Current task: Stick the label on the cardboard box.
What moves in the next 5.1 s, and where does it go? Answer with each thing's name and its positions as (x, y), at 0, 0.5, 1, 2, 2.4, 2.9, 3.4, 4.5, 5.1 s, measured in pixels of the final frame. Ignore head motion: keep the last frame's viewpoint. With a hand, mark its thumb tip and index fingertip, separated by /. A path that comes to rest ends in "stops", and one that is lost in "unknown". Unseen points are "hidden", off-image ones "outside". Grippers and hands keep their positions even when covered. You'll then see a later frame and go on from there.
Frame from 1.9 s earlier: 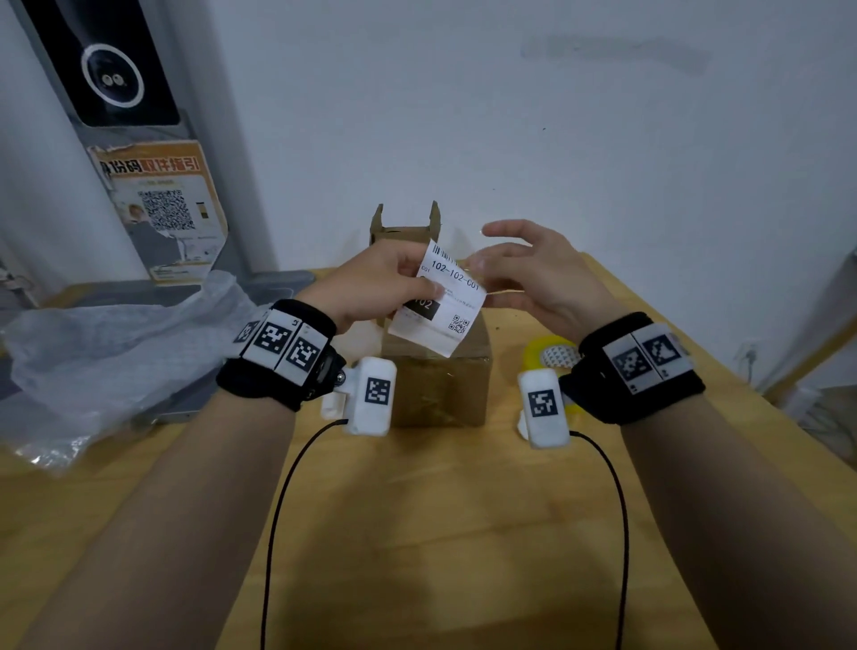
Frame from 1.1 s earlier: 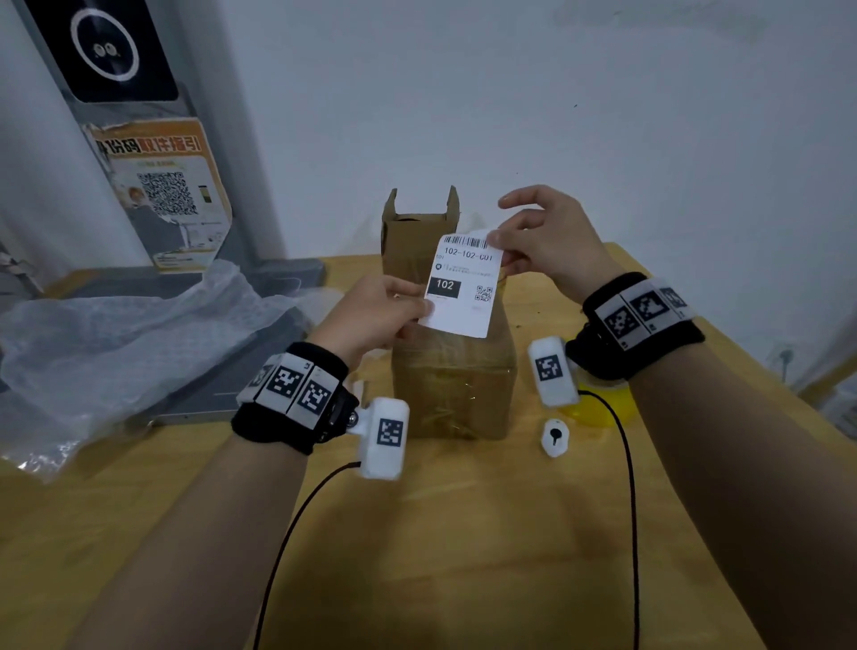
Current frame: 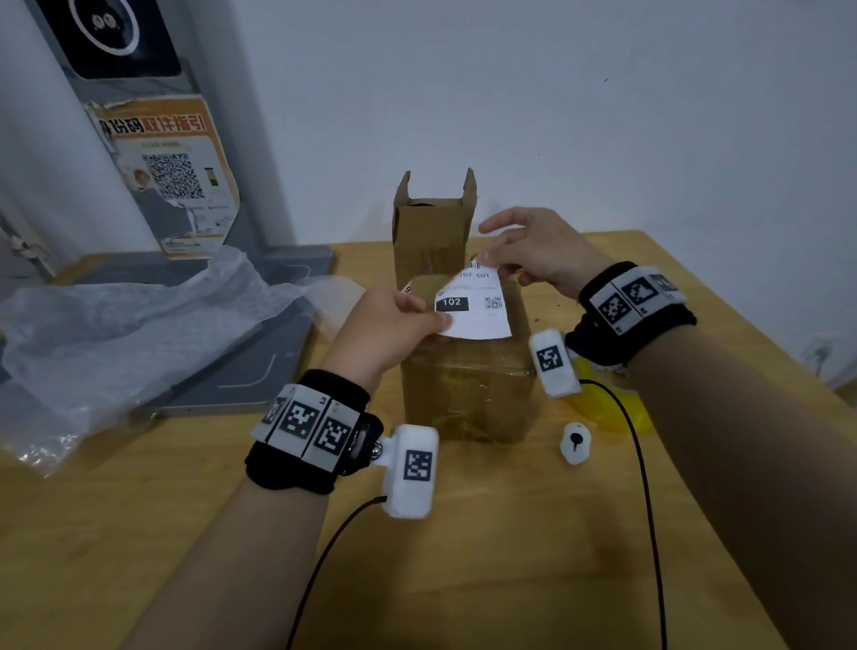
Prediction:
white shipping label: (474, 304) (470, 318) (471, 321) (471, 322) (475, 382) stops
left hand: (451, 311)/(437, 311) (452, 321)/(444, 338) (458, 326)/(437, 339) (451, 325)/(415, 302) (464, 379)/(407, 351) (461, 376)/(415, 326) (463, 366)/(467, 334) (456, 346)/(481, 346) (462, 404)/(482, 383)
right hand: (481, 259)/(483, 238) (475, 283)/(478, 263) (471, 292)/(470, 266) (499, 324)/(503, 300) (518, 390)/(512, 363) (499, 349)/(475, 353) (507, 331)/(483, 341) (524, 349)/(491, 352) (565, 385)/(528, 416)

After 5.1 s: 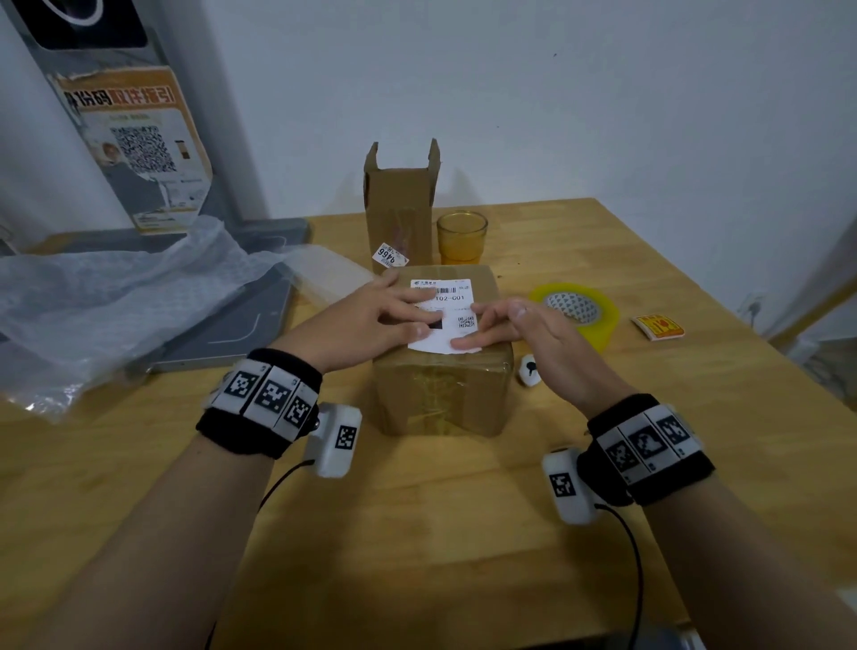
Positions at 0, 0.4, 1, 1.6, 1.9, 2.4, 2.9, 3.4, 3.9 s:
white shipping label: (445, 314) (443, 318) (442, 311) (442, 310) (442, 308) (441, 308) (417, 311) hidden hidden
taped cardboard box: (442, 358) (442, 358) (442, 358) (442, 358) (442, 358) (439, 352) (463, 346) (457, 361) (491, 307)
left hand: (431, 329)/(447, 313) (409, 323)/(429, 346) (419, 308)/(441, 301) (421, 289)/(432, 274) (430, 324)/(424, 278) (413, 343)/(414, 285) (388, 352)/(417, 339) (414, 308)/(420, 310) (534, 244)/(559, 228)
right hand: (513, 304)/(486, 335) (511, 288)/(498, 326) (481, 277)/(455, 309) (464, 266)/(454, 267) (461, 313)/(461, 272) (481, 343)/(480, 270) (493, 274)/(492, 255) (470, 289)/(468, 269) (655, 294)/(670, 302)

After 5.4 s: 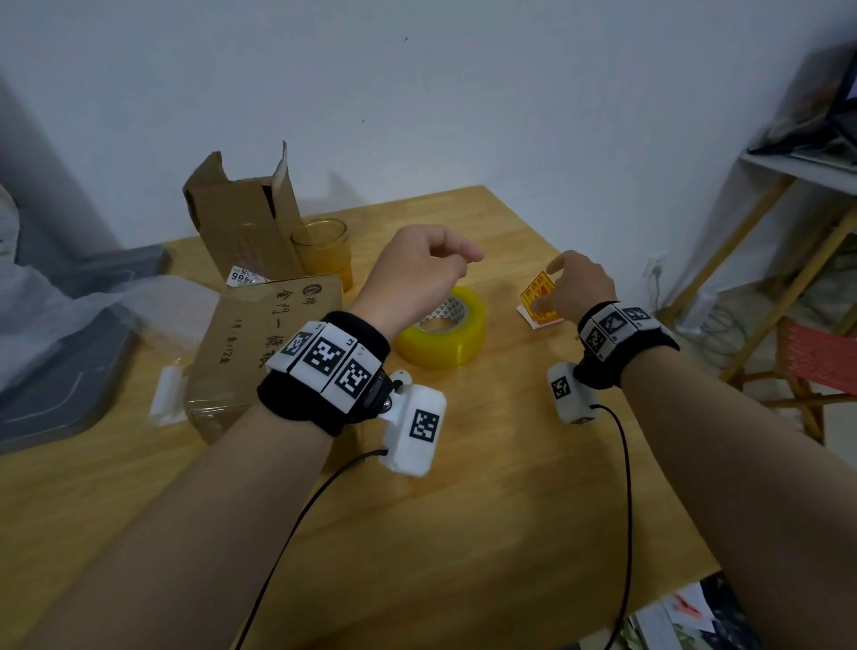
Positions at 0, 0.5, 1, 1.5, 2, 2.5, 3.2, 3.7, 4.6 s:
yellow and red fragile sticker: (540, 293) (568, 274) (549, 265) (551, 297) (572, 313) (557, 325) (579, 315) (566, 286) (282, 335)
yellow and red fragile sticker: hidden (544, 301) (545, 290) (546, 278) (548, 281) (551, 283) (527, 280) (532, 322) (532, 322)
left hand: (456, 263)/(484, 255) (444, 269)/(468, 259) (415, 271)/(440, 262) (405, 280)/(431, 273) (498, 278)/(514, 274) (507, 291)/(510, 272) (518, 282)/(510, 273) (524, 262)/(526, 277) (258, 324)/(263, 339)
right hand: (534, 306)/(551, 273) (568, 284)/(577, 297) (560, 260)/(563, 274) (571, 275)/(561, 285) (578, 292)/(602, 268) (560, 311)/(554, 293) (581, 295)/(576, 273) (575, 270)/(588, 245) (290, 301)/(294, 322)

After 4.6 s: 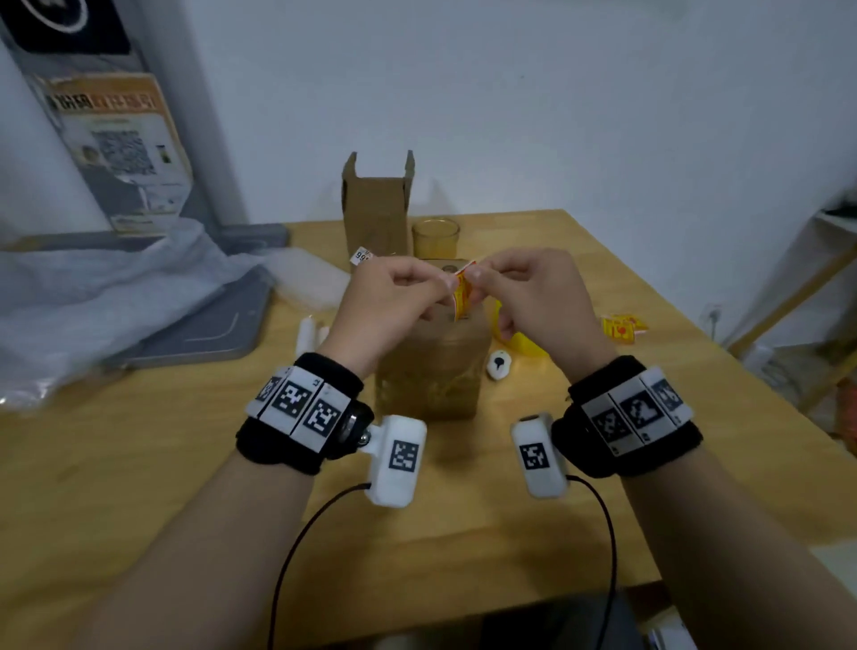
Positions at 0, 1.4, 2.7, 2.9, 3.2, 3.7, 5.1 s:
yellow and red fragile sticker: (462, 290) (451, 303) (454, 303) (452, 304) (448, 301) (438, 288) (496, 262)
left hand: (448, 278)/(449, 290) (439, 279)/(451, 292) (435, 277)/(450, 284) (439, 276)/(451, 285) (438, 281)/(448, 305) (430, 275)/(440, 299) (404, 275)/(386, 284)
right hand: (474, 265)/(470, 282) (453, 271)/(454, 282) (450, 270)/(456, 282) (451, 272)/(455, 283) (448, 272)/(454, 282) (450, 260)/(445, 272) (525, 259)/(522, 271)

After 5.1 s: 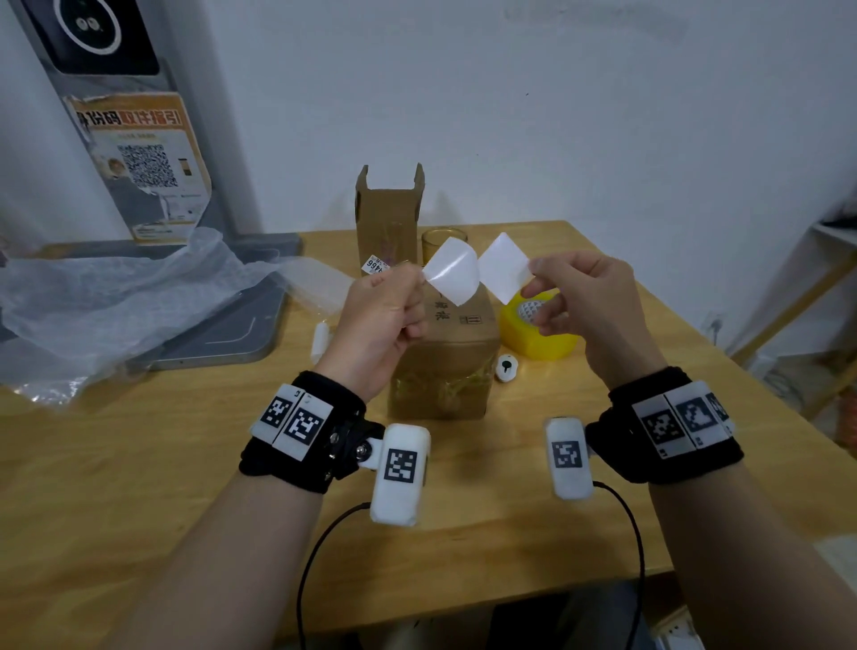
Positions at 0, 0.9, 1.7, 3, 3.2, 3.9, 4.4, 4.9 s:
yellow and red fragile sticker: (505, 268) (640, 272) (446, 259) (438, 291) (438, 293) (439, 299) stops
left hand: (419, 280)/(404, 287) (596, 312)/(598, 298) (432, 252)/(436, 249) (431, 283)/(422, 277) (431, 288)/(422, 281) (432, 296)/(418, 291) (428, 280)/(434, 259) (414, 276)/(421, 291)
right hand: (532, 265)/(529, 276) (669, 268)/(664, 276) (466, 255)/(485, 229) (450, 292)/(460, 258) (449, 293)/(458, 259) (448, 301)/(458, 262) (467, 271)/(480, 251) (482, 269)/(457, 280)

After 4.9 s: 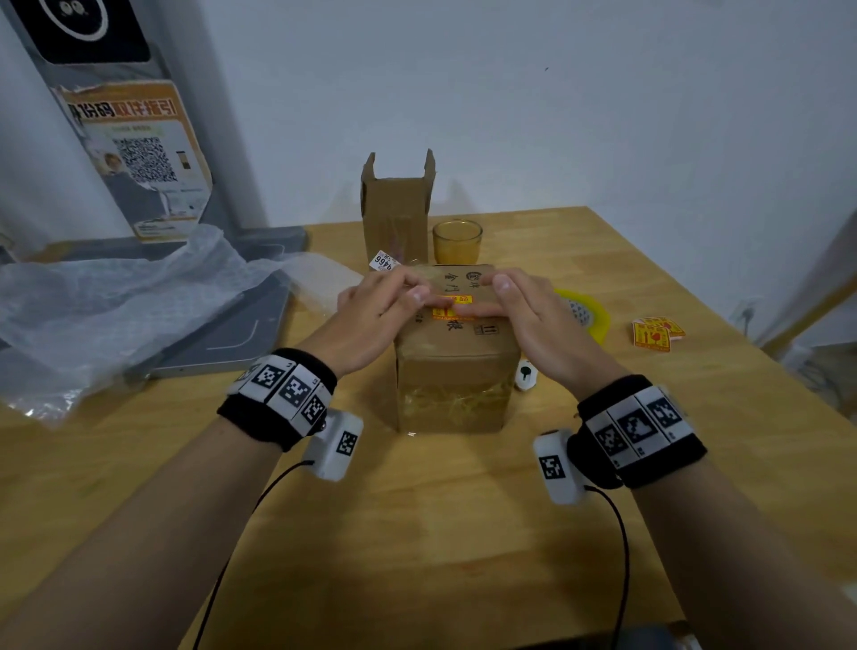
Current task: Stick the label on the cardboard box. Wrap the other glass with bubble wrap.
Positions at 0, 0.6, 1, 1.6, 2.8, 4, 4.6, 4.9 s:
white shipping label: hidden hidden hidden hidden (508, 181) (569, 202) stops
taped cardboard box: (455, 351) (455, 351) (455, 351) (455, 351) (517, 228) (569, 227) (560, 229) (560, 229)
left hand: (423, 282)/(432, 296) (429, 268)/(439, 290) (422, 278)/(436, 305) (371, 293)/(376, 297) (467, 212)/(449, 198) (542, 214)/(541, 211) (488, 213)/(504, 218) (400, 254)/(414, 253)
right hand: (500, 273)/(472, 283) (492, 267)/(460, 288) (506, 264)/(467, 280) (510, 292)/(515, 278) (589, 205)/(614, 221) (605, 225)/(625, 225) (548, 220)/(550, 230) (460, 252)/(465, 269)

